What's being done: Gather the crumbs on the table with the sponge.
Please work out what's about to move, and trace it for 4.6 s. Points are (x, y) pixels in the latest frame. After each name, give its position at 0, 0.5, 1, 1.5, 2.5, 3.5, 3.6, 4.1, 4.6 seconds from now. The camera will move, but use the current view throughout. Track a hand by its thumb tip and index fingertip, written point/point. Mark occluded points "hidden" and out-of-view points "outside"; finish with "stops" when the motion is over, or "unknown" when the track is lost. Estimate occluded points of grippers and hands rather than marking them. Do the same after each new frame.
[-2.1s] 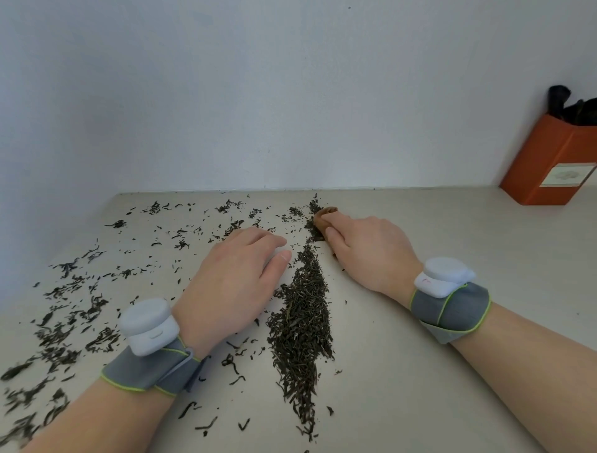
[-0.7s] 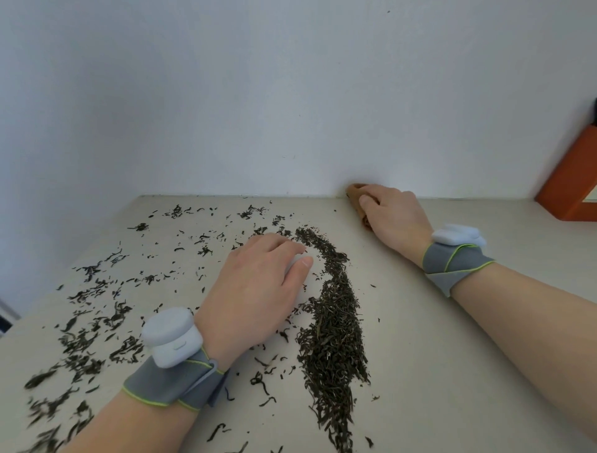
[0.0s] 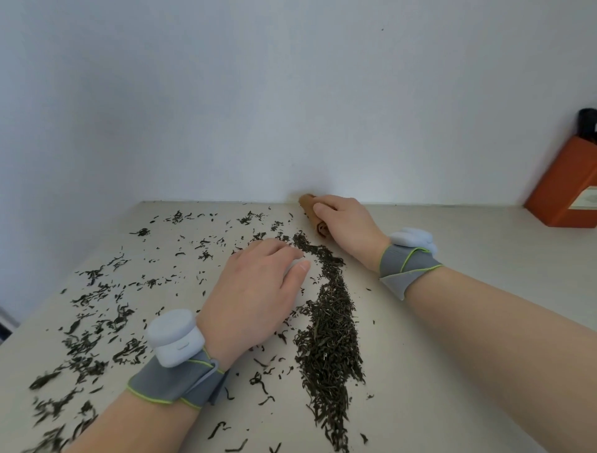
brown folded sponge cloth: (312, 212) (355, 226) (319, 238) (364, 246) (376, 257) (392, 287) (376, 292) (331, 302) (358, 325)
pile of dark tea-leaf crumbs: (329, 338) (329, 339) (328, 334) (325, 339) (325, 339) (325, 339) (325, 339) (305, 337) (303, 339)
left hand: (304, 257)/(303, 252) (307, 258)/(305, 253) (293, 251)/(292, 247) (293, 251)/(290, 246) (284, 248)/(279, 240) (239, 368)/(237, 331) (238, 377)/(236, 338) (239, 385)/(237, 348) (227, 393)/(225, 352)
right hand: (321, 203)/(309, 204) (359, 225)/(355, 229) (327, 229)/(315, 227) (371, 247)/(369, 258) (382, 254)/(375, 258) (402, 285)/(390, 295) (386, 291)/(379, 304) (350, 295)/(331, 292) (366, 323)/(359, 327)

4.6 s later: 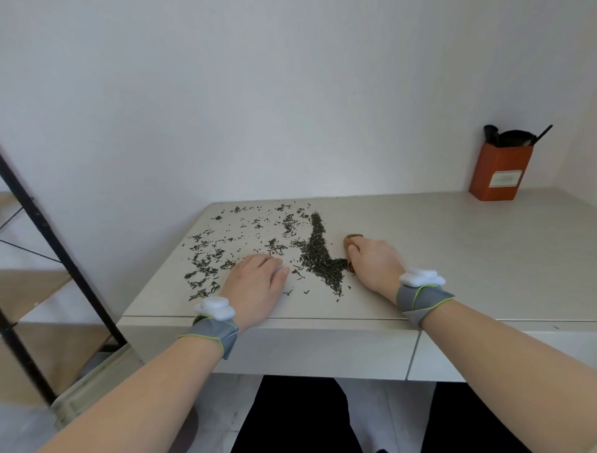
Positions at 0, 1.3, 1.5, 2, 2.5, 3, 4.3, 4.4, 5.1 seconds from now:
brown folded sponge cloth: (350, 247) (320, 253) (335, 259) (338, 273) (310, 277) (338, 250) (307, 237) (305, 240) (337, 224)
pile of dark tea-leaf crumbs: (320, 259) (305, 260) (305, 261) (305, 261) (298, 260) (299, 257) (292, 255) stops
right hand: (353, 243)/(351, 251) (324, 259)/(322, 265) (340, 253)/(333, 259) (342, 278)/(346, 278) (316, 268)/(312, 272) (342, 251)/(347, 249) (313, 240)/(309, 239) (311, 239)/(307, 242) (340, 225)/(339, 230)

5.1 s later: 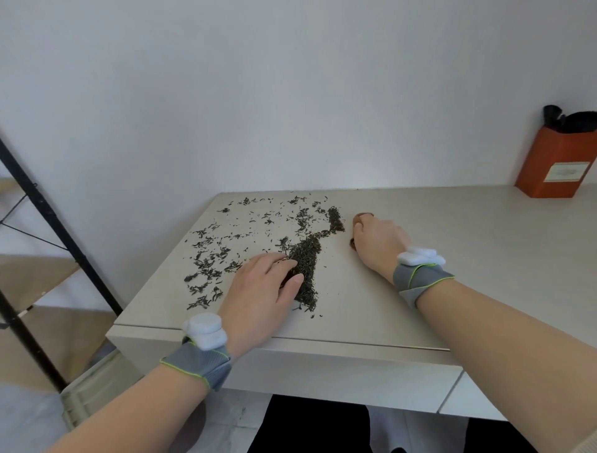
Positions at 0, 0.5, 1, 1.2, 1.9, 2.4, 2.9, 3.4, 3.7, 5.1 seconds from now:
brown folded sponge cloth: (358, 223) (324, 225) (359, 204) (335, 202) (354, 194) (307, 200) (323, 189) (291, 194) (297, 190) (293, 209)
pile of dark tea-leaf crumbs: (304, 262) (301, 264) (299, 271) (298, 272) (299, 269) (300, 272) (302, 269) stops
left hand: (296, 273)/(292, 261) (293, 214)/(288, 213) (307, 206)/(299, 207) (304, 206)/(297, 205) (301, 207)/(296, 207) (300, 204)/(296, 205) (294, 204)/(290, 206) (291, 207)/(285, 206) (292, 203)/(288, 203) (206, 231)/(207, 228)
right hand: (363, 225)/(361, 230) (330, 216)/(326, 225) (364, 202)/(366, 210) (338, 205)/(340, 204) (360, 187)/(359, 193) (313, 198)/(310, 204) (328, 190)/(329, 195) (297, 191)/(294, 199) (302, 184)/(294, 185) (297, 202)/(294, 206)

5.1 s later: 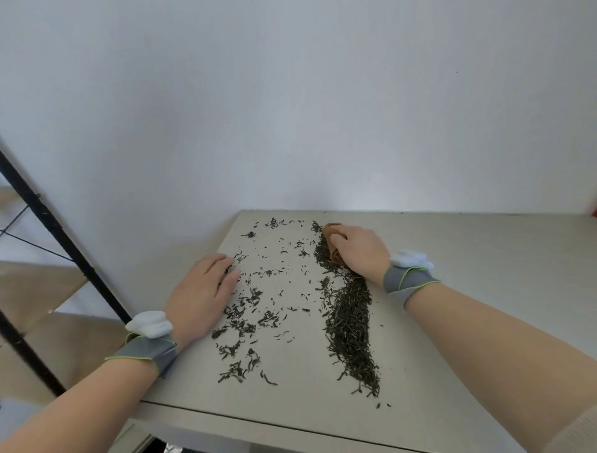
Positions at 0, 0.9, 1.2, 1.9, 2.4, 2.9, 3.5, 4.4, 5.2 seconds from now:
brown folded sponge cloth: (331, 240) (332, 253) (365, 251) (333, 271) (362, 242) (337, 255) (370, 295) (387, 303) (388, 329)
pile of dark tea-leaf crumbs: (349, 313) (347, 321) (347, 316) (338, 319) (338, 318) (336, 318) (336, 322) (321, 326) (321, 326)
left hand: (235, 271)/(233, 260) (240, 268)/(239, 259) (241, 269)/(240, 261) (240, 267)/(240, 262) (240, 267)/(240, 261) (239, 270)/(239, 261) (242, 274)/(240, 264) (241, 273)/(240, 266) (234, 281)/(232, 275)
right hand: (338, 234)/(331, 235) (339, 249)/(337, 256) (366, 243)/(354, 242) (339, 266)/(335, 266) (369, 237)/(362, 241) (343, 247)/(331, 244) (378, 289)/(375, 293) (393, 300)/(388, 298) (394, 321)/(379, 307)

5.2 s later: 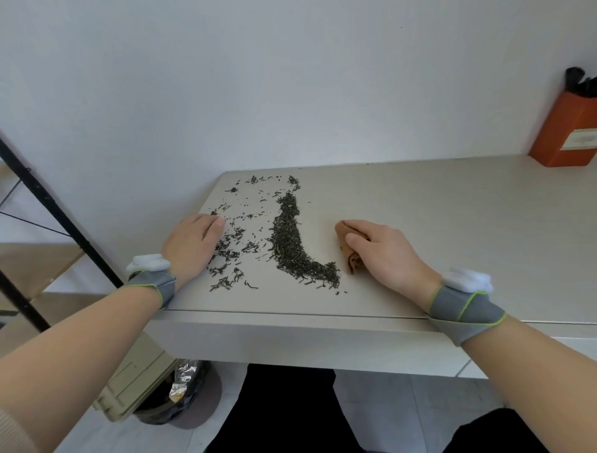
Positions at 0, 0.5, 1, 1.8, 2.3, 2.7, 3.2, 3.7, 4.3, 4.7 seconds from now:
brown folded sponge cloth: (347, 243) (303, 248) (348, 270) (272, 262) (326, 243) (290, 229) (333, 210) (280, 208) (333, 193) (286, 193)
pile of dark tea-leaf crumbs: (292, 249) (285, 245) (282, 249) (267, 242) (268, 240) (268, 238) (268, 242) (267, 245) (260, 251) (259, 250)
left hand: (219, 219)/(218, 219) (218, 220)/(218, 219) (218, 222)/(219, 222) (220, 221)/(220, 221) (220, 220)/(223, 222) (225, 216)/(228, 218) (229, 202)/(230, 203) (227, 189)/(232, 193) stops
right hand: (350, 234)/(340, 228) (307, 245)/(308, 247) (352, 259)/(345, 252) (279, 253)/(277, 255) (331, 234)/(330, 241) (286, 236)/(291, 232) (334, 202)/(334, 210) (282, 211)/(285, 213) (334, 186)/(335, 195) (285, 196)/(288, 198)

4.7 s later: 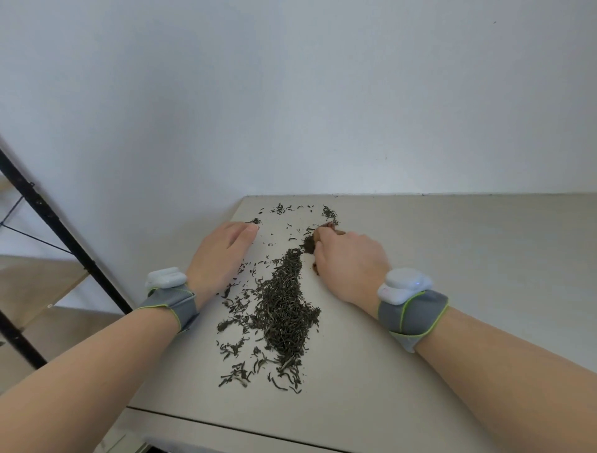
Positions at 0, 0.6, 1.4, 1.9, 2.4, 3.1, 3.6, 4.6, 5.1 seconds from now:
brown folded sponge cloth: (323, 234) (361, 213) (364, 206) (309, 201) (313, 201) (314, 203) (317, 214) (323, 226) (294, 234)
left hand: (252, 224)/(258, 225) (254, 221)/(261, 223) (256, 218)/(263, 221) (256, 219)/(263, 222) (252, 218)/(262, 221) (258, 221)/(263, 225) (255, 232)/(261, 233) (242, 234)/(250, 234) (242, 235)/(250, 236)
right hand: (322, 240)/(325, 240) (366, 212)/(366, 219) (365, 202)/(362, 200) (312, 204)/(311, 208) (317, 199)/(317, 204) (322, 198)/(314, 206) (322, 212)/(324, 223) (333, 222)/(330, 233) (301, 225)/(295, 233)

